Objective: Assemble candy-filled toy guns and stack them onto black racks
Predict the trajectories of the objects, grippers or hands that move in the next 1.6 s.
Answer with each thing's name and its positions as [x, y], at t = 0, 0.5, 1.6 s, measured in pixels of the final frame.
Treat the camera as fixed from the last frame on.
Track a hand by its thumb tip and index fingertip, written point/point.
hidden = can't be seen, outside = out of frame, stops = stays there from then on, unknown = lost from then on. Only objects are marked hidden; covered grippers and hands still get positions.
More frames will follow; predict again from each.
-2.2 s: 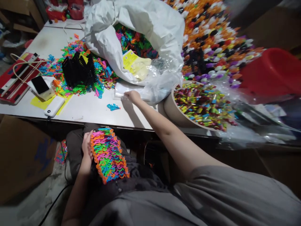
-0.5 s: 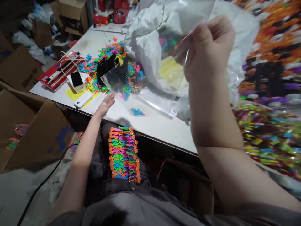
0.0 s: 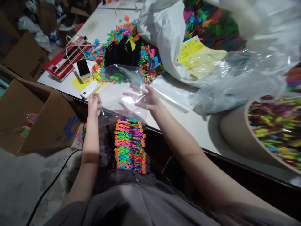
clear plastic bag: [122, 93] [120, 93] [140, 85]
left hand: [98, 91]/[96, 97] [92, 96]/[91, 100] [125, 89]/[127, 87]
right hand: [146, 82]/[132, 87] [148, 84]/[149, 76] [131, 93]/[142, 94]

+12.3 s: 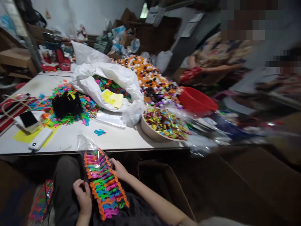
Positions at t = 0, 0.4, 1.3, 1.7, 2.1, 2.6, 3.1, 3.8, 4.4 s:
black rack of colorful toy guns: [104, 183] [106, 179] [115, 174] [115, 173] [116, 174] [117, 186] [116, 198] [102, 179] [88, 132]
clear plastic bag: [93, 157] [94, 160] [105, 155] [108, 157] [111, 162] [111, 173] [111, 190] [106, 180] [87, 135]
left hand: [85, 182]/[82, 181] [89, 182]/[90, 185] [103, 176]/[103, 180] [106, 192]/[106, 193] [111, 213]/[110, 210] [106, 208]/[104, 212] outside [85, 172]/[83, 175] [60, 129]/[56, 131]
right hand: [106, 170]/[107, 165] [111, 162]/[114, 163] [123, 163]/[126, 166] [126, 170]/[131, 173] [132, 184]/[137, 186] [132, 190]/[137, 188] [134, 193]/[141, 192] [117, 158]/[125, 160] [98, 140]/[99, 144]

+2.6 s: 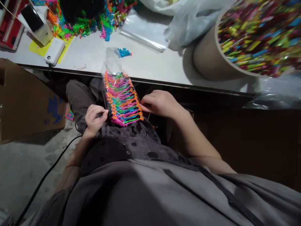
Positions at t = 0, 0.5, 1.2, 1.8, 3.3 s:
black rack of colorful toy guns: [122, 99] [117, 105] [104, 83] [92, 17] [89, 29]
clear plastic bag: [119, 87] [114, 98] [109, 84] [90, 23] [88, 39]
left hand: [107, 110]/[105, 112] [107, 123]/[105, 126] [83, 67]/[82, 73] outside/[44, 10] [88, 33]/[81, 35]
right hand: [137, 105]/[143, 106] [138, 105]/[146, 108] [130, 62]/[141, 70] [107, 31]/[108, 46] [109, 93]/[104, 92]

